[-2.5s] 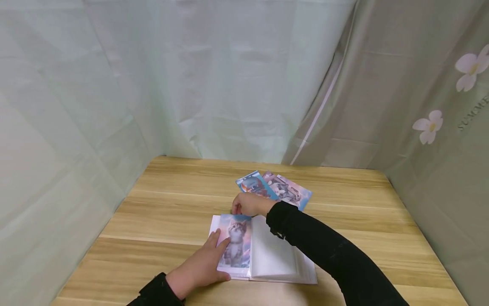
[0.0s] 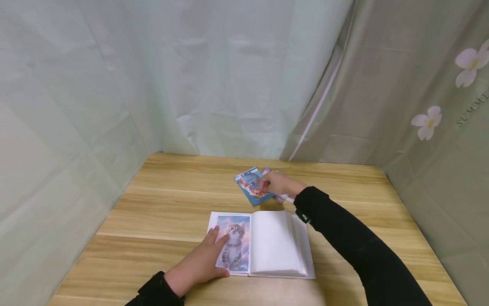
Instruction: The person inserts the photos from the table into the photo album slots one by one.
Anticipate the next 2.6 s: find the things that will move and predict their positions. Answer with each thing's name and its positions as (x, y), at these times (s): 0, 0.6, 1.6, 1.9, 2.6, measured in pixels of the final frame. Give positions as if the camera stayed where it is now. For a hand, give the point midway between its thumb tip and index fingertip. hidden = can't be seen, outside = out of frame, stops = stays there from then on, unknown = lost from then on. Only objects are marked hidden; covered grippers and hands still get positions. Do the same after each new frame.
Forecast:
right hand: (256, 190) (274, 183) (281, 191) (280, 191) (282, 187)

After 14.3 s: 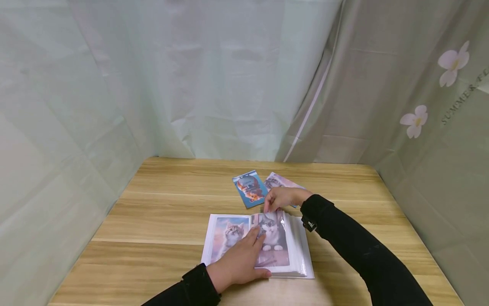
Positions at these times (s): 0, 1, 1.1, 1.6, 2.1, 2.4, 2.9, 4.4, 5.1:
mauve photo of gray-and-white cat: (270, 238) (270, 240) (270, 240) (269, 238) (268, 237) (262, 231) hidden hidden hidden
right hand: (260, 214) (260, 214) (260, 213) (260, 211) (264, 203) (270, 197) (276, 192) (289, 179) (291, 185)

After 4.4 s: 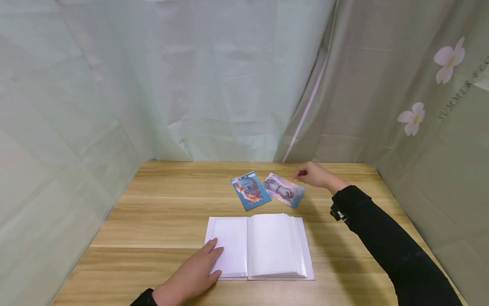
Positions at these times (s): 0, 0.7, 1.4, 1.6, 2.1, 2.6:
pink-and-blue kitten photo: (283, 190) (283, 190) (284, 190) (283, 190) (285, 190) (292, 184)
right hand: (288, 180) (290, 185) (289, 192) (289, 192) (290, 191) (297, 180)

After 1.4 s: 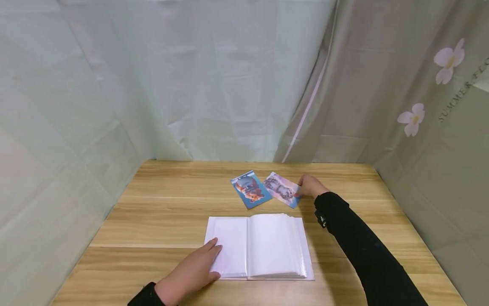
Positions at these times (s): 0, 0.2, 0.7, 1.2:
pink-and-blue kitten photo: (283, 190) (283, 189) (284, 190) (292, 183)
right hand: (289, 192) (289, 192) (290, 191) (297, 180)

